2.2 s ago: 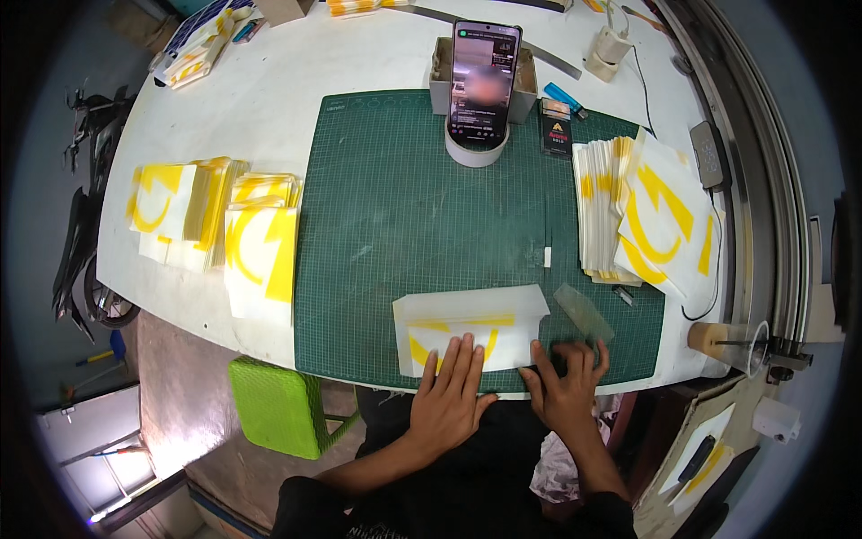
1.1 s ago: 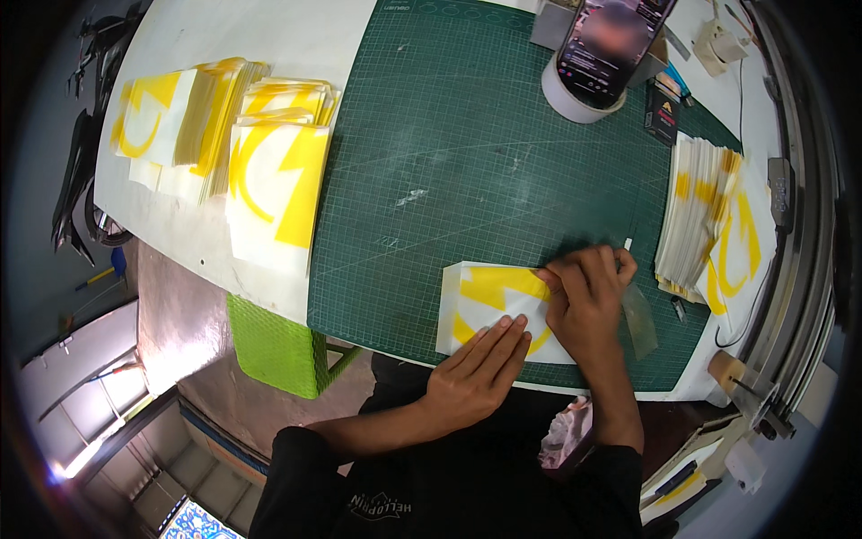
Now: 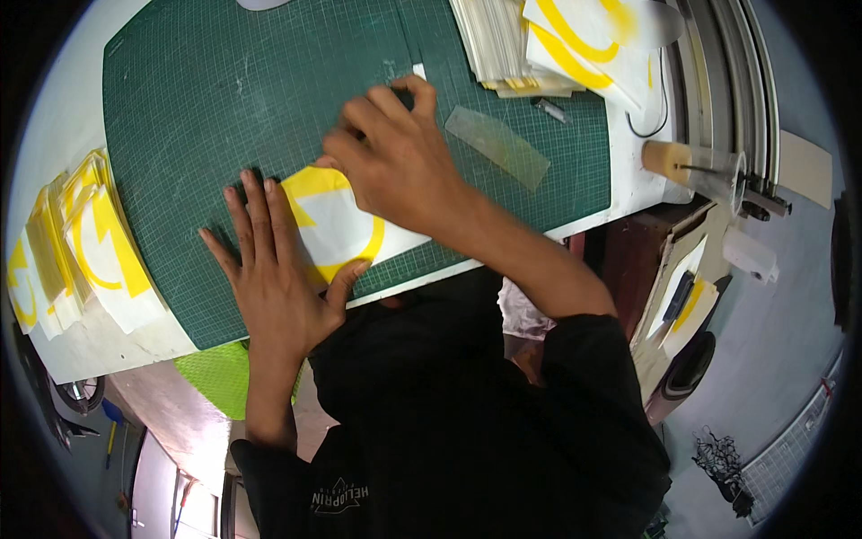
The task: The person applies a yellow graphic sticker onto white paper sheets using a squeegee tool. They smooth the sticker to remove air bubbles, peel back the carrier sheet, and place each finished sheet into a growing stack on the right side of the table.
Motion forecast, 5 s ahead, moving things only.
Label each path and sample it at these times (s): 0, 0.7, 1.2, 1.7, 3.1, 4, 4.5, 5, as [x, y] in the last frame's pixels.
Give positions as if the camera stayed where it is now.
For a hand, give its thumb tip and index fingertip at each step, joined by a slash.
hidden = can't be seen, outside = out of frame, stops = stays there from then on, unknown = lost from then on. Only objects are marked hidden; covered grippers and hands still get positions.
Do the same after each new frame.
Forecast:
white paper bag with yellow logo: [337, 226] [347, 210] [354, 210] [354, 208] [346, 184] [351, 189] [334, 193] [306, 169]
translucent plastic squeegee: [497, 147] [497, 147] [499, 149] [413, 221] [343, 201] [459, 235] [487, 160] [487, 160]
left hand: [356, 254]/[267, 182] [366, 260]/[305, 187] [366, 257]/[303, 186] [371, 255]/[303, 193] [285, 203]/[278, 158] [308, 190]/[294, 124] [371, 296]/[355, 236] [347, 255]/[333, 212]
right hand: [331, 164]/[347, 157] [372, 229]/[375, 156] [516, 167]/[546, 137] [436, 243]/[439, 226] [403, 202]/[382, 193] [475, 253]/[472, 241] [416, 277]/[407, 251] [384, 226]/[387, 192]

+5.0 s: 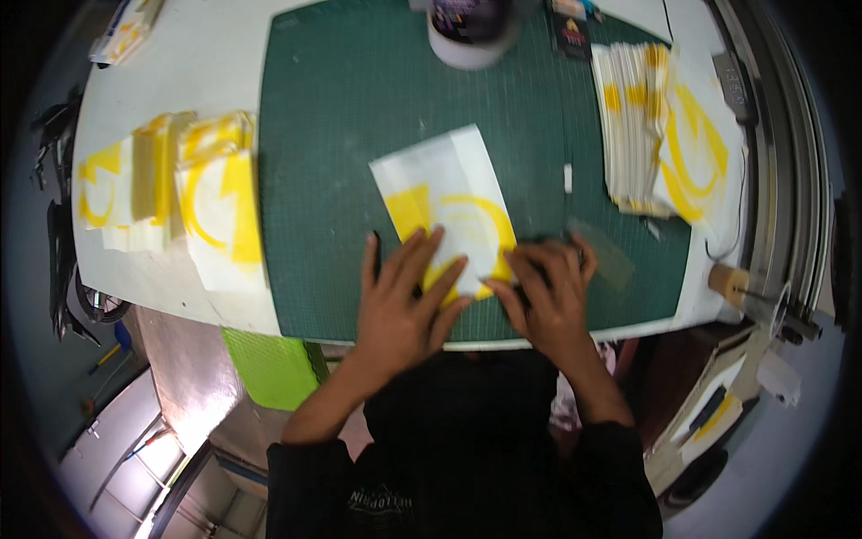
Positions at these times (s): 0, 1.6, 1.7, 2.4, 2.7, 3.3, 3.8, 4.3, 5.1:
white paper bag with yellow logo: [446, 216] [438, 209] [439, 209] [433, 229] [433, 236] [432, 237] [430, 239] [426, 235] [423, 209]
left hand: [460, 301]/[462, 261] [430, 296]/[483, 269] [431, 297]/[482, 268] [444, 320]/[493, 281] [444, 321]/[492, 288] [445, 321]/[493, 284] [444, 321]/[492, 285] [442, 313]/[490, 278] [445, 276]/[483, 259]
right hand: [498, 285]/[511, 258] [463, 345]/[470, 298] [461, 347]/[468, 300] [454, 370]/[470, 331] [452, 368]/[463, 319] [457, 373]/[479, 327] [461, 379]/[488, 332] [466, 378]/[499, 332] [594, 293]/[617, 267]

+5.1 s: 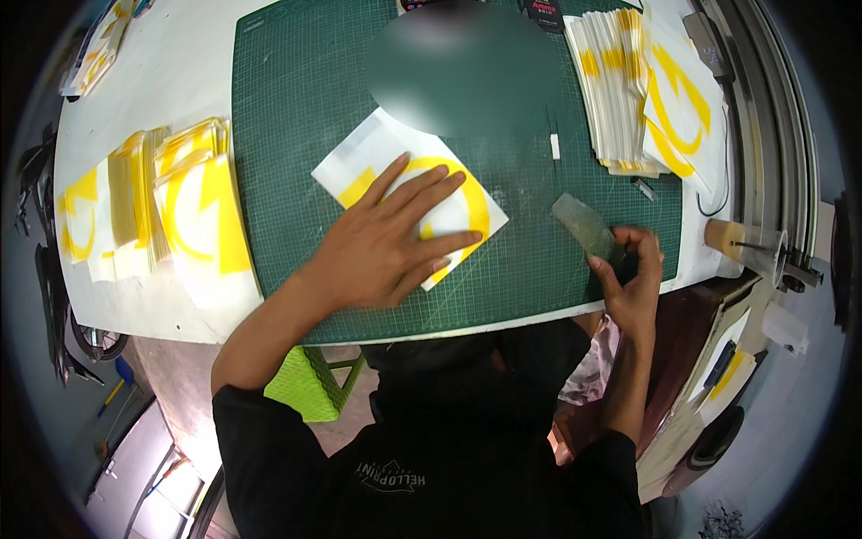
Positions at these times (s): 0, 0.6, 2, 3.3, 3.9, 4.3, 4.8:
white paper bag with yellow logo: [411, 195] [414, 194] [433, 247] [201, 255] stops
translucent plastic squeegee: [587, 226] [490, 286] [603, 222] stops
white paper bag with yellow logo: [681, 97] [681, 97] [681, 97] [690, 109] [634, 181] [468, 269] [489, 301]
left hand: [442, 260]/[478, 238] [429, 253]/[474, 229] [443, 291]/[435, 247] [382, 300]/[357, 282] [426, 318]/[401, 273] [392, 277]/[410, 267] [403, 334]/[419, 309]
right hand: [593, 261]/[613, 233] [532, 292]/[531, 265] [512, 260]/[510, 227] [686, 181]/[687, 157] [622, 264]/[624, 264] [504, 341]/[518, 304] [552, 278]/[554, 262]

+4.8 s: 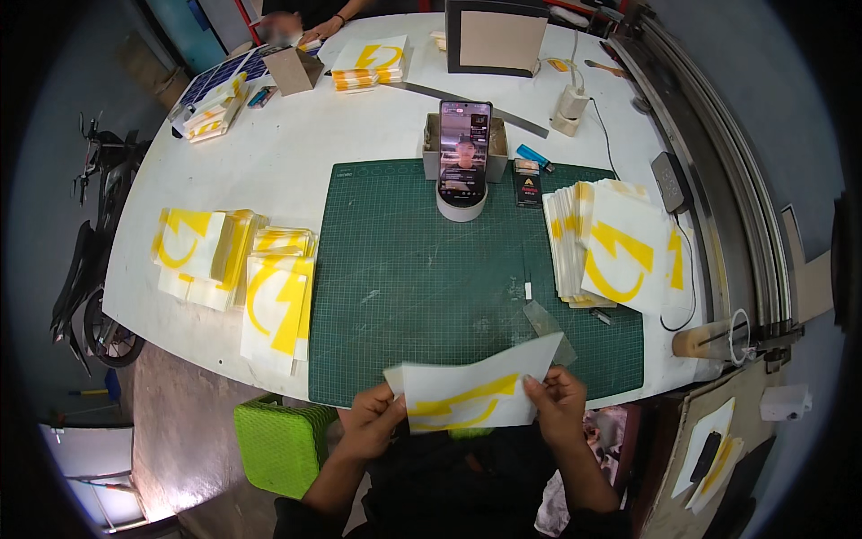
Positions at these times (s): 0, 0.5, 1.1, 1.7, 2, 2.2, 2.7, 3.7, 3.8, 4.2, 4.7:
white paper bag with yellow logo: [471, 389] [489, 398] [470, 337] [453, 327] [454, 347] [477, 374] [496, 405] [465, 373] [463, 380] [474, 379] [473, 390]
left hand: [407, 404]/[422, 392] [428, 403]/[426, 374] [438, 363]/[431, 336] [415, 350]/[404, 322] [411, 347]/[409, 326] [424, 363]/[424, 342] [443, 373]/[443, 354] [425, 372]/[423, 348] [425, 375]/[424, 349] [405, 381]/[394, 346] [411, 446]/[441, 396]
right hand: [525, 384]/[528, 374] [553, 383]/[562, 381] [552, 352]/[560, 344] [500, 377]/[492, 335] [496, 378]/[485, 348] [522, 402]/[505, 369] [529, 442]/[514, 405] [525, 427]/[492, 394] [526, 424]/[495, 392] [533, 389]/[507, 365] [556, 423]/[509, 373]

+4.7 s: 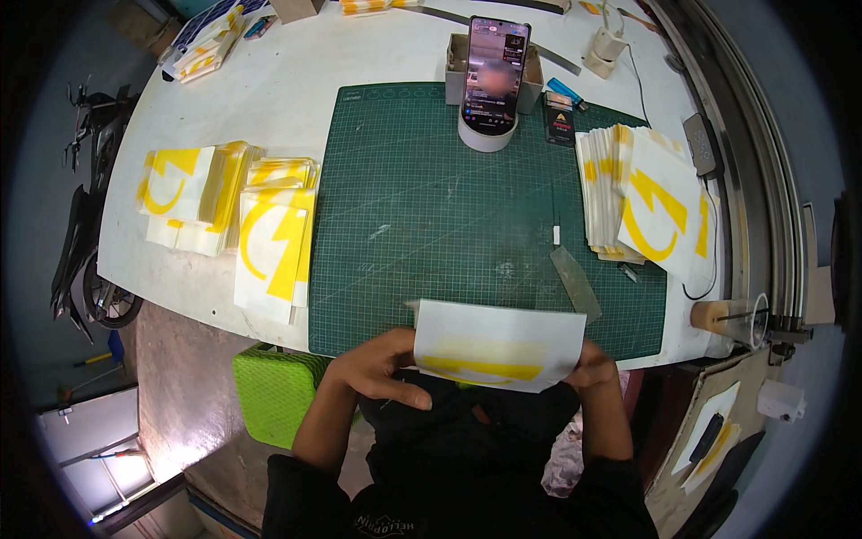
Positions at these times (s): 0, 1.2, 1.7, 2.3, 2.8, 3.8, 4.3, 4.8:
white paper bag with yellow logo: [496, 346] [480, 289] [479, 284] [480, 286] [482, 260] [472, 249] [465, 250] [468, 256]
left hand: [422, 406]/[457, 350] [426, 310]/[445, 312] [444, 338]/[448, 321] [439, 307]/[444, 252] [450, 286]/[419, 206] [452, 324]/[446, 294] [477, 337]/[474, 295] [474, 345]/[474, 303]
right hand: [575, 385]/[528, 325] [532, 355]/[516, 330] [526, 333]/[522, 322] [543, 296]/[522, 255] [535, 316]/[525, 282] [519, 283]/[532, 280] [536, 322]/[545, 309] [507, 338]/[500, 325]

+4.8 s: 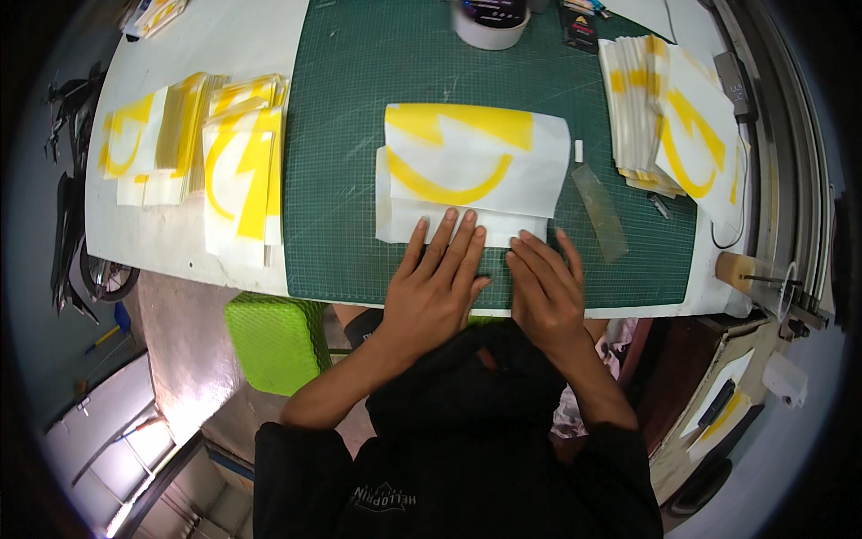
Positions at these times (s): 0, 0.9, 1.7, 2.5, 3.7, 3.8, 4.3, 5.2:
white paper bag with yellow logo: [471, 172] [475, 171] [484, 207] [482, 205] [475, 204] [473, 197] stops
left hand: [479, 280]/[479, 230] [436, 283]/[409, 221] [456, 284]/[471, 251] [433, 282]/[454, 160] [464, 270]/[459, 188] [467, 261]/[464, 185] [396, 240]/[387, 203] [220, 291]/[218, 293]
right hand: [518, 272]/[510, 257] [532, 280]/[544, 250] [560, 133]/[550, 112] [513, 285]/[522, 176] [512, 268]/[520, 206] [519, 284]/[531, 234] outside outside

